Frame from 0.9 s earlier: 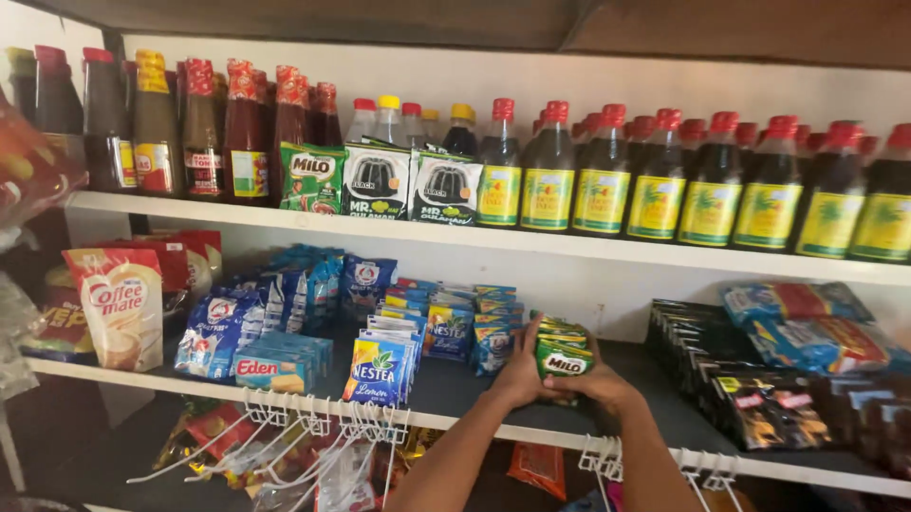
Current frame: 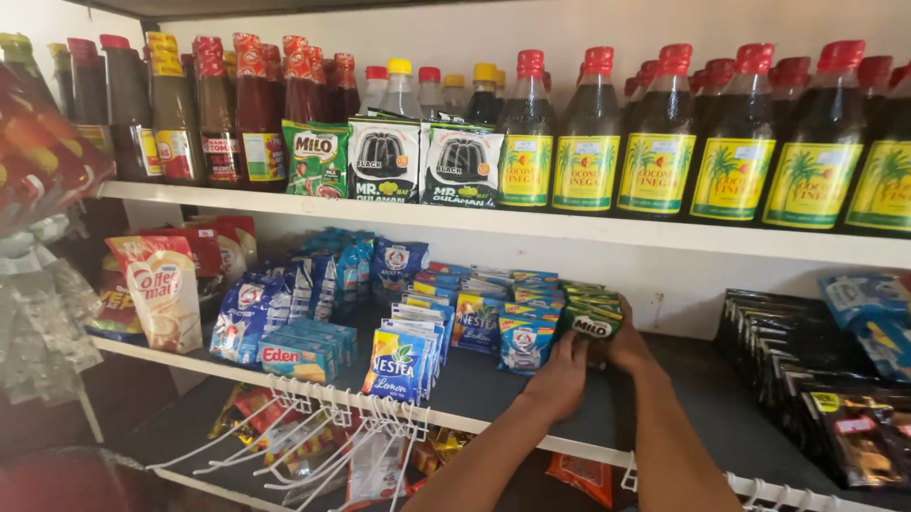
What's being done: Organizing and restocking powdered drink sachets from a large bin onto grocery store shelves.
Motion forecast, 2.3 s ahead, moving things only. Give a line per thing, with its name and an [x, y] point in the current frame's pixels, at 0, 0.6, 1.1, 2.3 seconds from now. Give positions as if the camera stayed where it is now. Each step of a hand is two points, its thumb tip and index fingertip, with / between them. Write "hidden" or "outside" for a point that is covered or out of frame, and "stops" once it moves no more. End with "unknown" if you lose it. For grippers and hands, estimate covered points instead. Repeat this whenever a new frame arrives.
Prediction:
left hand: [573, 382]/[582, 339] [581, 377]/[598, 330] [581, 383]/[577, 334] outside/[567, 470]
right hand: [586, 346]/[622, 295] [597, 345]/[611, 332] [626, 351]/[621, 341] [578, 494]/[582, 454]

